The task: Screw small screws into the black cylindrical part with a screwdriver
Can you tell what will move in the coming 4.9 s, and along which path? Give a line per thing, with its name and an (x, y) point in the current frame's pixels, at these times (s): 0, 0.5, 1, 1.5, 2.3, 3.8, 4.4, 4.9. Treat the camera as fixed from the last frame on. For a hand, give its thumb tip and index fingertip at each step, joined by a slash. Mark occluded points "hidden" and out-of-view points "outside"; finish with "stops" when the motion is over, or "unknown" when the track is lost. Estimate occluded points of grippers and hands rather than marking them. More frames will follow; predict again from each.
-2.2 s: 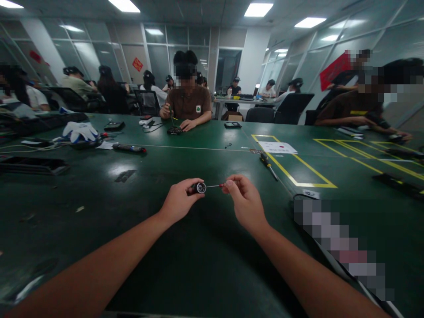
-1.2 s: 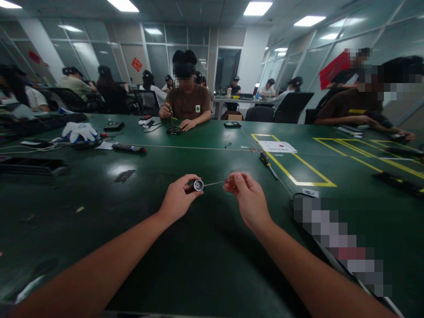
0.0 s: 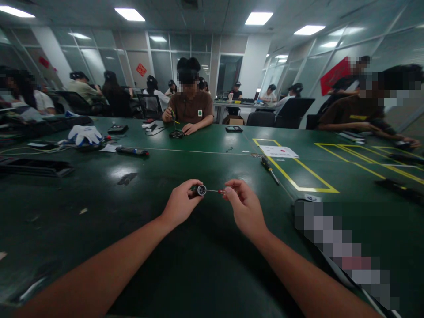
right hand: (226, 186)/(223, 186) (235, 177)/(230, 185) (232, 181)/(228, 183) (231, 183)/(227, 184) (230, 185)/(221, 191) (232, 181)/(227, 182) (234, 180)/(229, 182) (226, 187)/(216, 191)

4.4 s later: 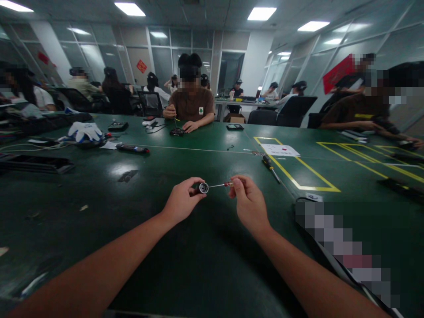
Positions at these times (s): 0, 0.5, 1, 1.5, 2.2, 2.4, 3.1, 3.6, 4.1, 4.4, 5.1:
small red-handled screwdriver: (227, 184) (223, 189) (222, 188) (224, 185) (225, 184) (224, 185) (235, 181) (227, 183) (227, 184) (225, 184) (222, 187)
right hand: (236, 178)/(230, 180) (228, 184)/(218, 188) (226, 185)/(223, 187) (231, 178)/(226, 182) (231, 179)/(227, 181) (227, 184)/(223, 183) (244, 171)/(238, 179) (235, 177)/(229, 179) (233, 179)/(228, 180) (230, 181)/(226, 180) (226, 183)/(222, 185)

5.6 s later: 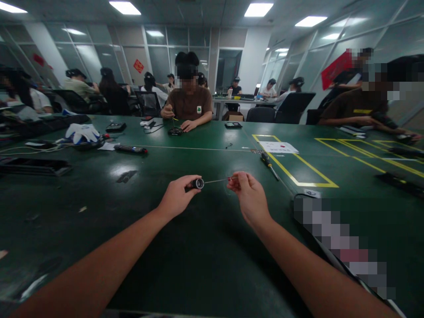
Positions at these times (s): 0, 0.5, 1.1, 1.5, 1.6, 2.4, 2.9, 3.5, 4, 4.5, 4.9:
small red-handled screwdriver: (227, 179) (224, 182) (222, 185) (226, 184) (228, 182) (222, 182) (216, 186) (219, 188) (221, 183) (224, 178) (222, 180)
right hand: (240, 170)/(234, 175) (231, 176)/(226, 177) (225, 181)/(224, 179) (234, 173)/(230, 180) (236, 172)/(233, 179) (225, 180)/(222, 179) (217, 191)/(212, 187) (224, 182)/(217, 186) (226, 179)/(222, 181) (232, 172)/(228, 175) (228, 175)/(225, 177)

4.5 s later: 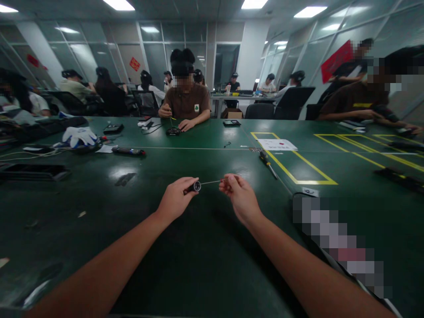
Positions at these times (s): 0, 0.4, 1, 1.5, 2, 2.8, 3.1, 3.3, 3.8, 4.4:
small red-handled screwdriver: (221, 180) (220, 182) (213, 175) (212, 175) (219, 177) (218, 183) (218, 186) (219, 184) stops
right hand: (229, 174)/(226, 177) (226, 177)/(223, 179) (217, 170)/(214, 172) (218, 171)/(215, 173) (228, 168)/(225, 173) (223, 180)/(219, 181) (224, 180)/(221, 180) (224, 178)/(221, 180) (230, 175)/(226, 178) (226, 177)/(222, 178)

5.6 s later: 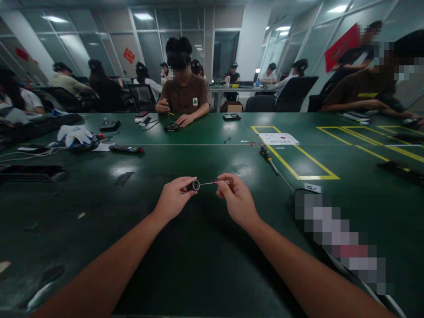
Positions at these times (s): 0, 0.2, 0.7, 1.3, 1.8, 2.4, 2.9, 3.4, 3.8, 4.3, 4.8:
right hand: (220, 180)/(217, 180) (224, 177)/(216, 184) (227, 173)/(223, 179) (226, 174)/(222, 177) (223, 176)/(218, 180) (229, 172)/(225, 176) (219, 180)/(215, 181) (226, 173)/(223, 178) (231, 172)/(226, 176) (220, 181)/(217, 180) (217, 185)/(214, 184)

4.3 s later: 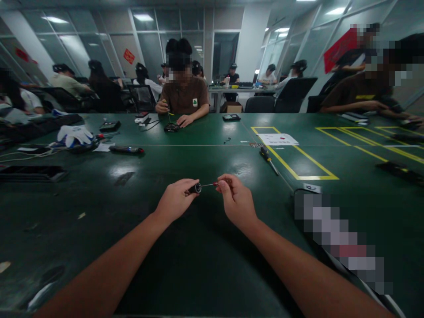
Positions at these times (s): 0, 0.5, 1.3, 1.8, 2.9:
black cylindrical part with silver rim: (195, 188) (195, 189) (194, 189) (189, 183) (206, 195)
small red-handled screwdriver: (217, 184) (216, 186) (220, 184) (228, 181) (228, 181)
small round metal disc: hidden (199, 188) (207, 197) (207, 197) hidden
left hand: (196, 193)/(201, 181) (196, 193)/(201, 182) (196, 193)/(201, 181) (195, 186)/(196, 175) (208, 199)/(210, 197)
right hand: (221, 181)/(217, 180) (218, 185)/(214, 184) (223, 180)/(220, 181) (226, 184)/(225, 173) (220, 189)/(222, 177)

